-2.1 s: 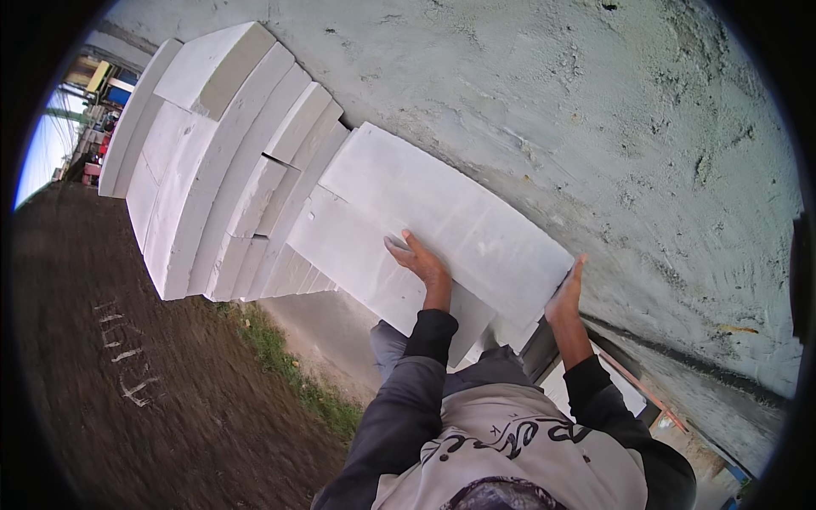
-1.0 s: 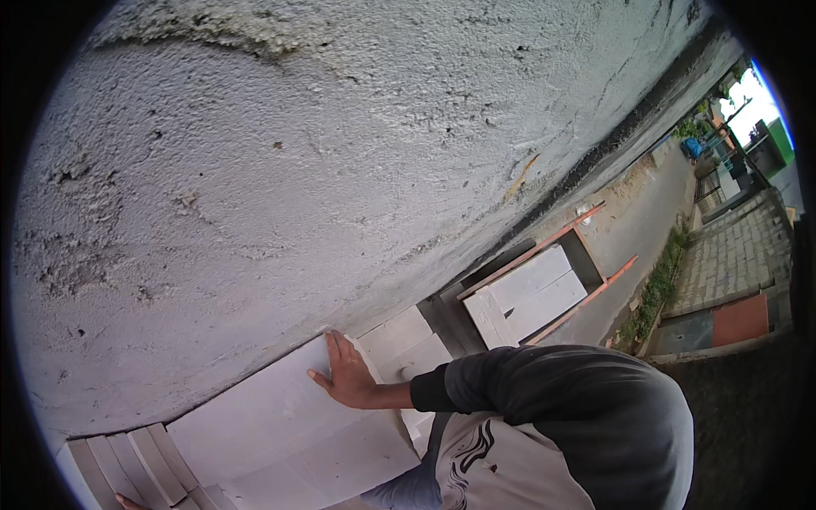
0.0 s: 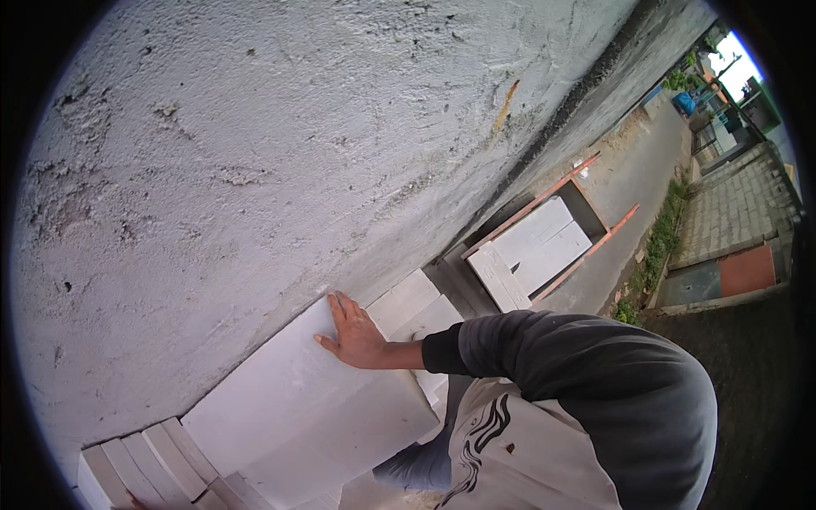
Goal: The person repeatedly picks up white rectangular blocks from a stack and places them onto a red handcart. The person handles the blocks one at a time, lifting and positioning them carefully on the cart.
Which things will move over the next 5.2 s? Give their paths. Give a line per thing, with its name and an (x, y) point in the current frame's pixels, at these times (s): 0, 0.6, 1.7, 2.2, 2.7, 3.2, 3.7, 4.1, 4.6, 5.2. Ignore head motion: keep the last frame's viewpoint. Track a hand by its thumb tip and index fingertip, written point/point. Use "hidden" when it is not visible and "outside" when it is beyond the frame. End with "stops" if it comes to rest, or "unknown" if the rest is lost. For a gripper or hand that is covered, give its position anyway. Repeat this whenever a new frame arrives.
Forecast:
white block with streaks: (108, 503) (108, 503) hidden hidden outside outside outside (319, 466) (328, 425) (367, 469)
left hand: (125, 492)/(110, 503) outside (150, 491)/outside (189, 498)/outside (279, 479)/(250, 501) outside/(208, 503) outside/(192, 499) (315, 503)/(305, 485) (314, 462)/(310, 447) (361, 509)/(351, 490)
right hand: (323, 334)/(339, 291) (339, 324)/(345, 282) (92, 452)/(84, 422) (116, 459)/(106, 424) (172, 405)/(175, 348) (217, 422)/(213, 371) (302, 373)/(289, 341) (393, 318)/(370, 295) (424, 299)/(402, 272) (426, 360)/(403, 337)

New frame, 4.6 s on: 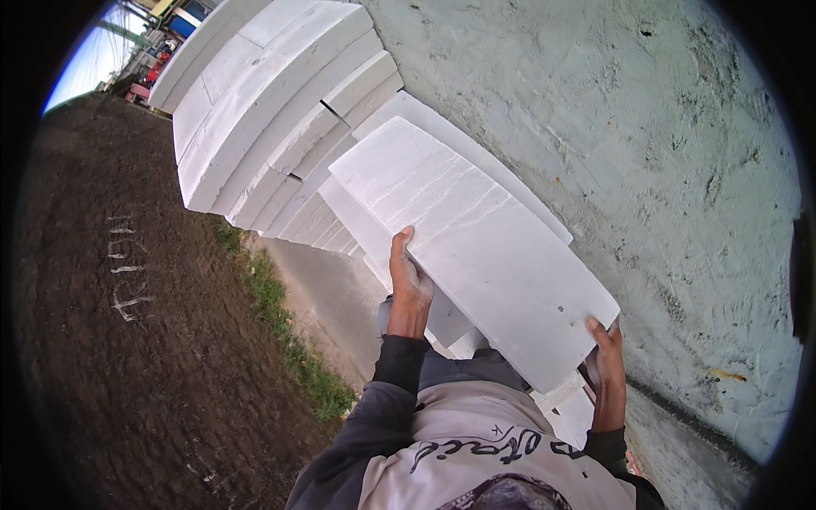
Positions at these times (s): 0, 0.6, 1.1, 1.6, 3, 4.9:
white block with streaks: (474, 245) (420, 289) (420, 268) (413, 273) (404, 248) (407, 231)
left hand: (409, 231)/(418, 224) (351, 280)/(366, 268) (364, 260)/(375, 251) (362, 259)/(374, 253) (382, 294)/(401, 285) (424, 241)/(395, 231)
right hand: (589, 322)/(597, 298) (533, 332)/(543, 307) (515, 337)/(523, 318) (506, 337)/(501, 328) (473, 346)/(475, 327) (497, 217)/(507, 193)

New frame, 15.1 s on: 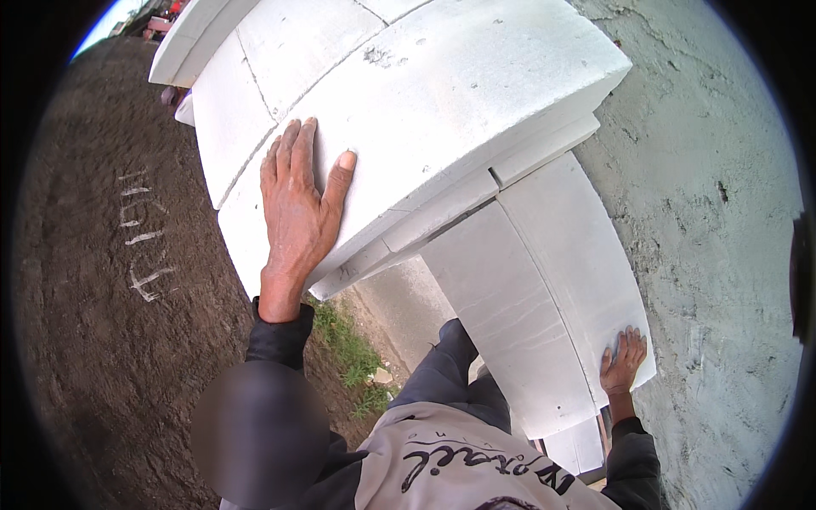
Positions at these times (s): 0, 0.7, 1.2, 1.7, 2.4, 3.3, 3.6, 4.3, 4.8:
stacked pair of white blocks: (198, 36) (198, 36) (198, 36) outside outside outside outside outside (233, 5)
left hand: (354, 163)/(307, 128) (231, 169)/(211, 171) (164, 87)/(178, 100) (151, 66)/(168, 74) (156, 79)/(170, 85) (155, 81)/(171, 89) (150, 108)/(179, 105) (148, 89)/(172, 68) (156, 101)/(175, 100)
right hand: (609, 349)/(623, 332) (623, 317)/(635, 299) (435, 108)/(449, 69) (437, 120)/(451, 78) (434, 119)/(446, 77) (427, 118)/(440, 75) (433, 114)/(446, 73) (435, 120)/(445, 79) (430, 107)/(443, 70)

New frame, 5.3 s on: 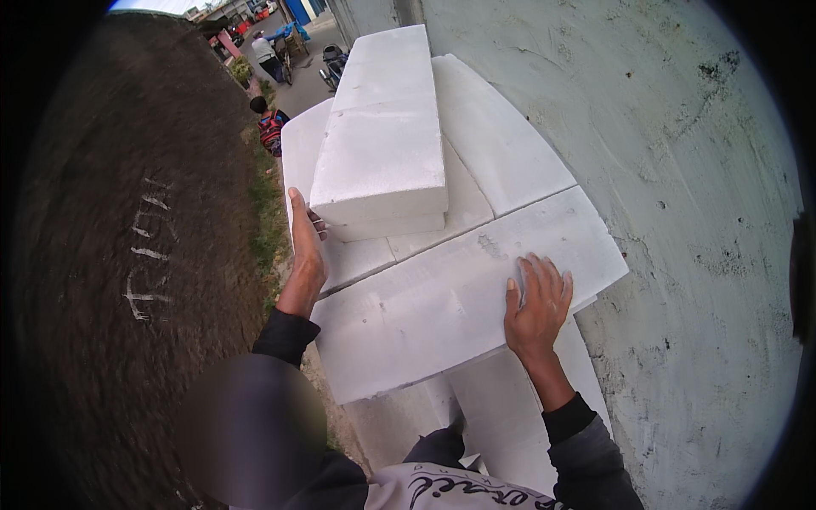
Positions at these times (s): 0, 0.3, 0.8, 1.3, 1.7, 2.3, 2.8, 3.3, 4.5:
stacked pair of white blocks: (385, 127) (384, 133) (400, 138) (388, 142) (388, 137) (451, 235) (505, 314) (512, 310) (504, 333)
left hand: (298, 190)/(315, 200) (291, 175)/(324, 173) (313, 175)/(351, 168) (304, 180)/(350, 168) (318, 177)/(348, 166) (380, 302)/(399, 277) (431, 408)/(394, 350) (439, 390)/(432, 321) (423, 378)/(424, 316)
right hand: (513, 285)/(525, 262) (514, 283)/(523, 263) (505, 224)/(518, 211) (457, 168)/(456, 166) (455, 165)/(455, 163) (578, 275)/(559, 255) (605, 359)/(577, 326) (560, 350)/(508, 330) (600, 348)/(557, 306)

